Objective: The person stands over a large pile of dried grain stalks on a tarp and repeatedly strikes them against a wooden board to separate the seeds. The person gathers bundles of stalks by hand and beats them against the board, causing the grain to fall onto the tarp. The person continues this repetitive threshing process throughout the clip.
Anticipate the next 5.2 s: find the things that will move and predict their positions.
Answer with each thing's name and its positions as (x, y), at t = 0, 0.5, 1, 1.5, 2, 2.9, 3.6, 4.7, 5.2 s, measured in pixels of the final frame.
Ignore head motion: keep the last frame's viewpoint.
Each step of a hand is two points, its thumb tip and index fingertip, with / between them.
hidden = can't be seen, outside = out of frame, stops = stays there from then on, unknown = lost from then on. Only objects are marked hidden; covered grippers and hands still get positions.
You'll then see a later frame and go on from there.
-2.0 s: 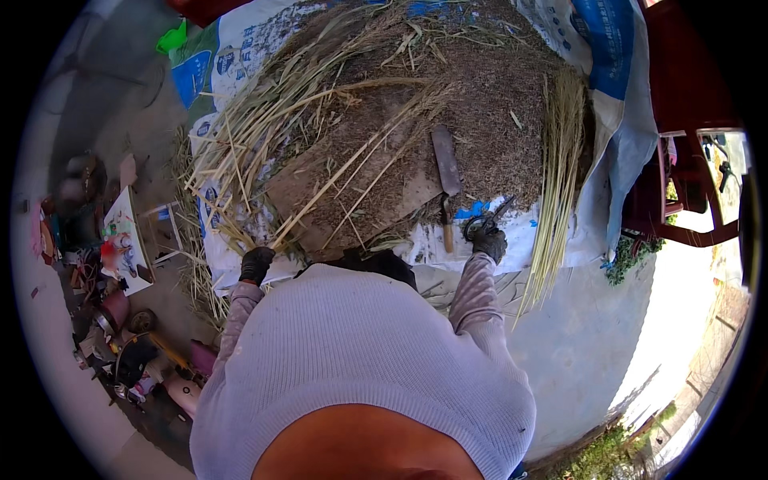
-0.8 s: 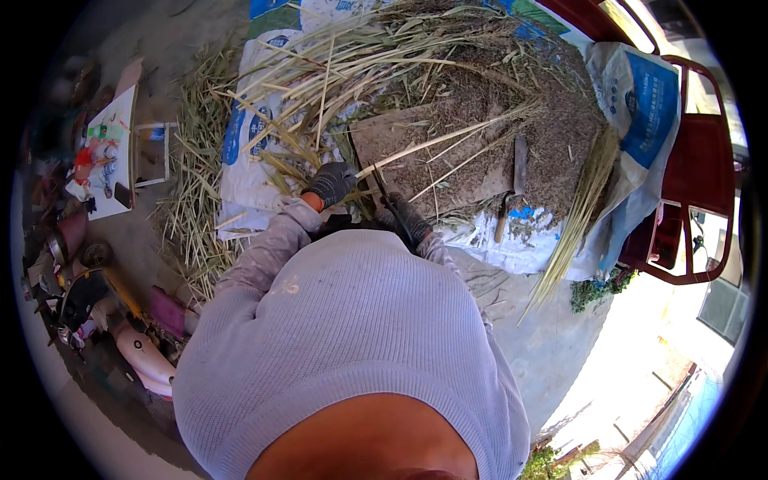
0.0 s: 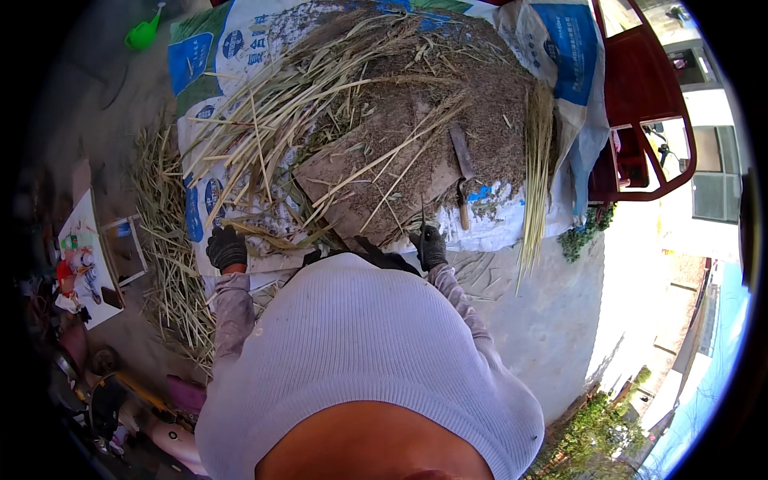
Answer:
black scissors: (424, 230) (487, 203) (483, 208) stops
bundle of grain stalks: (412, 162) (412, 162) (427, 145) (424, 150) (416, 148) (428, 151) (423, 145) (433, 129) (441, 131)
long grain stalk with seed head: (386, 156) (412, 134) (415, 153) hidden hidden hidden hidden hidden hidden
curved grain stalk: (366, 82) (366, 82) (366, 82) (366, 82) (366, 82) (366, 82) (369, 95) (388, 139) (400, 137)
left hand: (242, 238)/(230, 230) (364, 176)/(353, 167) (377, 185)/(365, 179) (233, 288)/(225, 294) (225, 286)/(221, 294) (268, 181)/(262, 181) (328, 115)/(324, 105) (376, 157)/(369, 160) (377, 158)/(370, 173)
right hand: (411, 236)/(420, 232) (479, 209)/(485, 207) (426, 145)/(420, 150) (433, 134)/(432, 138) (406, 151)/(418, 160) (424, 136)/(429, 148) (408, 146)/(409, 152) (421, 117)/(415, 116) (437, 114)/(430, 114)

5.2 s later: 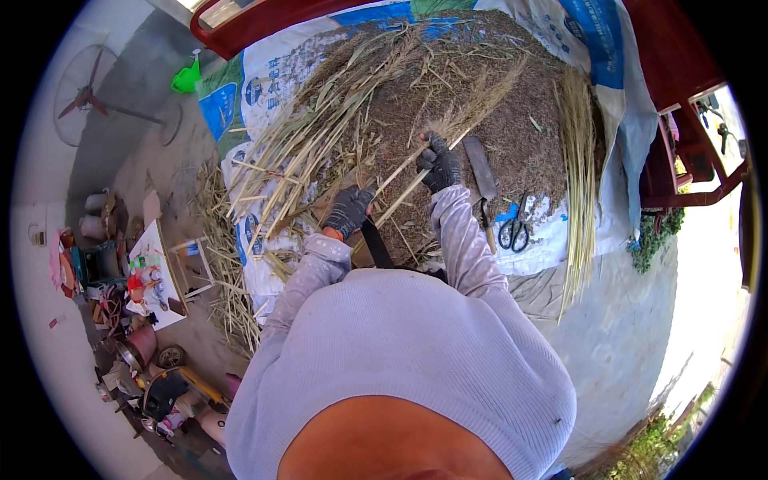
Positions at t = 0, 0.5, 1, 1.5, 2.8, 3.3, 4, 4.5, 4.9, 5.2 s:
bundle of grain stalks: (442, 154) (423, 159) (433, 173) (449, 186) (429, 197) (441, 192) (441, 187) (444, 191) (459, 191) (460, 195)
curved grain stalk: (402, 166) (390, 179) (393, 194) (399, 209) hidden hidden hidden hidden hidden hidden
left hand: (371, 193)/(367, 208) (370, 210)/(362, 211) (268, 245)/(250, 232) (323, 156)/(320, 148) (325, 231)/(313, 223) (389, 221)/(380, 201) (410, 200)/(403, 204) (394, 221)/(392, 223) (372, 254)/(372, 256) (296, 286)/(279, 278)
right hand: (433, 136)/(425, 137) (403, 158)/(399, 166) (427, 159)/(423, 169) (446, 172)/(440, 183) (411, 191)/(413, 196) (423, 182)/(422, 190) (416, 180)/(420, 192) (426, 182)/(424, 189) (447, 178)/(442, 187) (458, 180)/(450, 190)

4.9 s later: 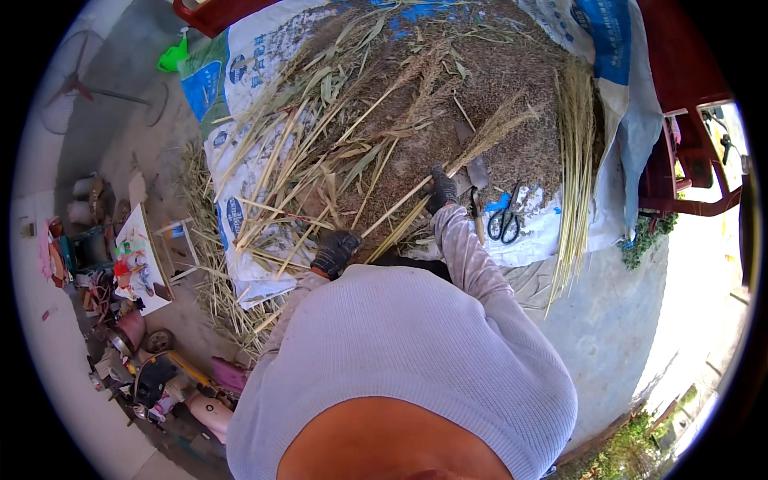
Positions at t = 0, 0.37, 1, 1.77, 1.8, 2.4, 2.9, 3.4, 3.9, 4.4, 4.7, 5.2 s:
bundle of grain stalks: (446, 178) (448, 182) (436, 176) (436, 179) (437, 179) (434, 182) (416, 177) (431, 185) (438, 178) (441, 172) (420, 167) (434, 177)
grain stalk with reddish head: (370, 110) (370, 110) (370, 110) (370, 110) (370, 110) (370, 110) (370, 110) (370, 110) (370, 110) (380, 114) (383, 181) (390, 200)
left hand: (353, 243)/(353, 244) (276, 276)/(259, 267) (377, 210)/(372, 208) (259, 305)/(248, 301) (260, 296)/(247, 289) (366, 216)/(367, 212) (353, 245)/(355, 241) (277, 309)/(273, 306) (250, 248)/(238, 242) (354, 152)/(346, 148) (356, 212)/(349, 209) (309, 285)/(303, 285)
right hand: (434, 164)/(428, 173) (445, 167)/(437, 176) (419, 165)/(420, 174) (428, 166)/(424, 174) (431, 166)/(426, 174) (417, 172)/(414, 178) (396, 174)/(393, 175) (421, 172)/(420, 178) (435, 158)/(433, 165) (427, 161)/(423, 168) (412, 151)/(407, 157) (425, 158)/(422, 164)

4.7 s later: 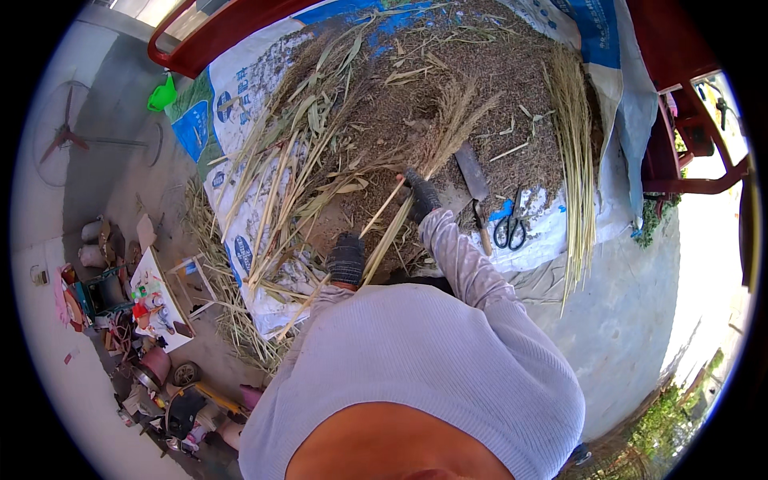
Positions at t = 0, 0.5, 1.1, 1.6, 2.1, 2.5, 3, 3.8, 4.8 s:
bundle of grain stalks: (420, 186) (436, 193) (437, 197) (438, 196) (438, 196) (440, 190) (454, 183) (437, 187) (416, 203)
grain stalk with reddish head: (384, 206) (391, 225) (339, 250) (338, 251) (344, 249) (336, 255) (373, 206) (370, 229) (381, 218)
left hand: (362, 239)/(355, 236) (325, 312)/(319, 312) (274, 307)/(271, 297) (279, 305)/(275, 297) (286, 302)/(282, 302) (274, 318)/(278, 321) (251, 334)/(252, 336) (332, 275)/(333, 271) (384, 259)/(365, 238)
right hand: (410, 171)/(406, 177) (424, 176)/(423, 181) (442, 163)/(440, 169) (447, 160)/(441, 169) (443, 162)/(439, 172) (447, 152)/(446, 160) (462, 144)/(462, 149) (439, 154)/(440, 163) (427, 166)/(424, 176)

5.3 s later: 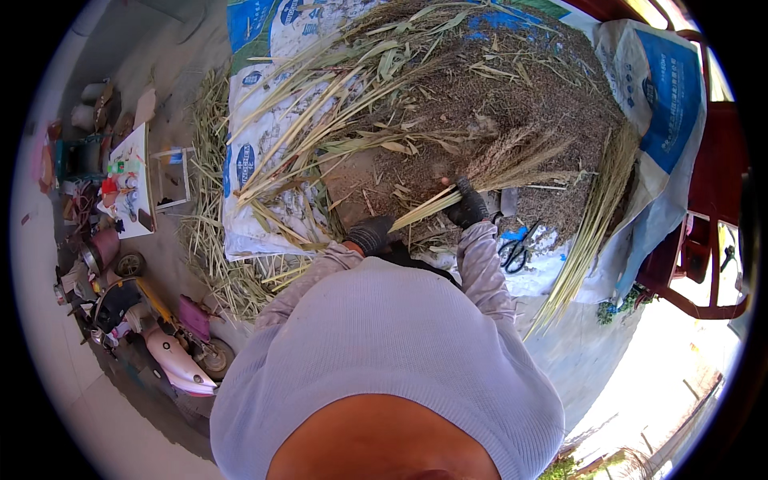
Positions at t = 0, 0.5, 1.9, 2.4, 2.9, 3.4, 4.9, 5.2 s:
black scissors: (516, 251) (516, 251) (516, 251) (516, 251) (516, 251) (517, 251) (352, 251) (352, 253)
bundle of grain stalks: (452, 198) (460, 206) (468, 203) (463, 203) (458, 172) stops
left hand: (397, 243)/(391, 227) (358, 152)/(353, 147) (241, 237)/(236, 231) (302, 237)/(299, 228) (321, 240)/(317, 238) (322, 238)/(316, 237) (317, 244)/(316, 234) (316, 245)/(315, 236)
right hand: (462, 178)/(457, 182) (463, 186)/(460, 194) (494, 183)/(490, 183) (489, 178)/(486, 179) (472, 148)/(476, 158) (515, 248)/(520, 253) (347, 253)/(356, 242) (349, 255)/(358, 242)

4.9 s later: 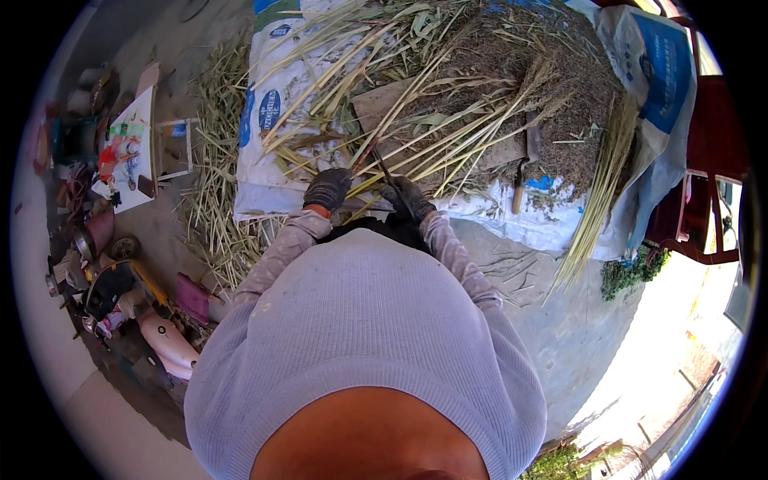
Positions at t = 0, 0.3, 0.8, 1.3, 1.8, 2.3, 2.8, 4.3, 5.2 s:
black scissors: (391, 184) (391, 186) (392, 183) (437, 201) (540, 191) (539, 200) stops
left hand: (349, 183)/(347, 174) (348, 184)/(346, 177) (349, 186)/(346, 179) (302, 208)/(296, 196) (396, 144)/(388, 133) (409, 162)/(402, 156) (407, 154)/(400, 149) (329, 127)/(328, 125) (358, 196)/(357, 200)
right hand: (380, 193)/(387, 185) (384, 194)/(390, 185) (385, 192)/(389, 184) (430, 205)/(438, 197) (533, 185)/(545, 191) (476, 124)/(481, 136) (492, 108)/(485, 110) (474, 108)/(467, 110) (466, 120)/(464, 122)

